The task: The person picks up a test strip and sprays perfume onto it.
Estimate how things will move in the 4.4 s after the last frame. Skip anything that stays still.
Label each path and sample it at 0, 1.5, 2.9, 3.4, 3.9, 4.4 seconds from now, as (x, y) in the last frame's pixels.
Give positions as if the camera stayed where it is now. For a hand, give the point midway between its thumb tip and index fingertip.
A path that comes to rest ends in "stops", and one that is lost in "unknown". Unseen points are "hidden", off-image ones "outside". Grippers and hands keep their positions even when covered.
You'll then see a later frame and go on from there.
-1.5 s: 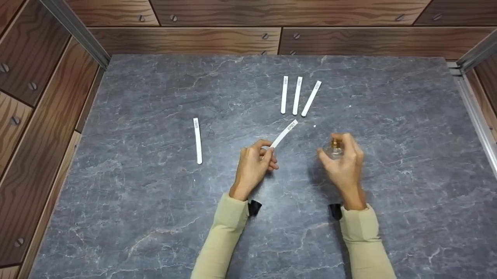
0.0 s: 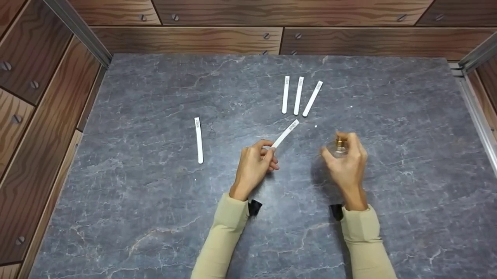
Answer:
white paper test strip: (283, 136) (285, 136) (280, 131) (279, 121) (264, 106) (268, 97)
left hand: (283, 150) (284, 151) (278, 146) (277, 136) (267, 121) (274, 111)

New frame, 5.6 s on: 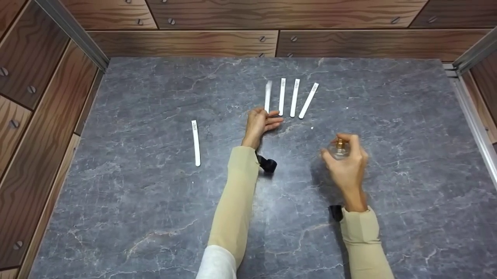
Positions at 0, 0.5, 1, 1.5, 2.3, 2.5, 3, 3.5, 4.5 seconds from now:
left hand: (277, 117) (276, 116) (279, 119) (278, 120) (260, 128) (254, 129) (247, 132) (233, 136) (210, 145)

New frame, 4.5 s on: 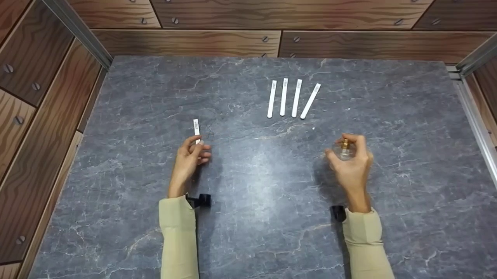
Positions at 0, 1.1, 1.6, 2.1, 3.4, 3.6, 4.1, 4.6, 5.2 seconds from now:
white paper test strip: (197, 136) (197, 136) (198, 142) (200, 141) (218, 147) (217, 148) (217, 148) (223, 142) (248, 134)
left hand: (211, 144) (199, 148) (205, 153) (205, 155) (212, 156) (209, 155) (213, 162) (225, 159) (253, 151)

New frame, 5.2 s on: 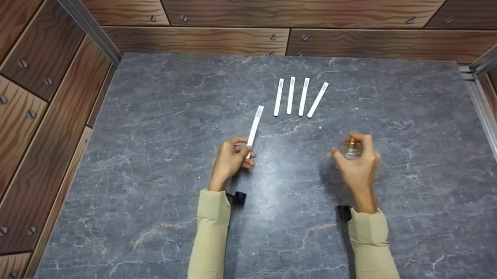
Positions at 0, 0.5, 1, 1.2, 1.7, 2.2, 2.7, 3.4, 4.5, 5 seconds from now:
white paper test strip: (254, 132) (271, 136) (282, 139) (288, 141) (291, 142) stops
left hand: (259, 149) (275, 153) (285, 156) (290, 158) (293, 158) stops

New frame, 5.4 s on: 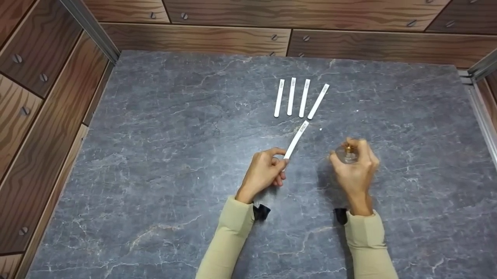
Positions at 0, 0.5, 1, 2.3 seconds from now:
white paper test strip: (294, 143) (295, 143) (277, 130) (257, 101)
glass perfume bottle with gold sprayer: (349, 154) (350, 152) (359, 154) (359, 154)
left hand: (295, 161) (296, 161) (280, 146) (264, 120)
right hand: (345, 150) (348, 150) (355, 147) (353, 149)

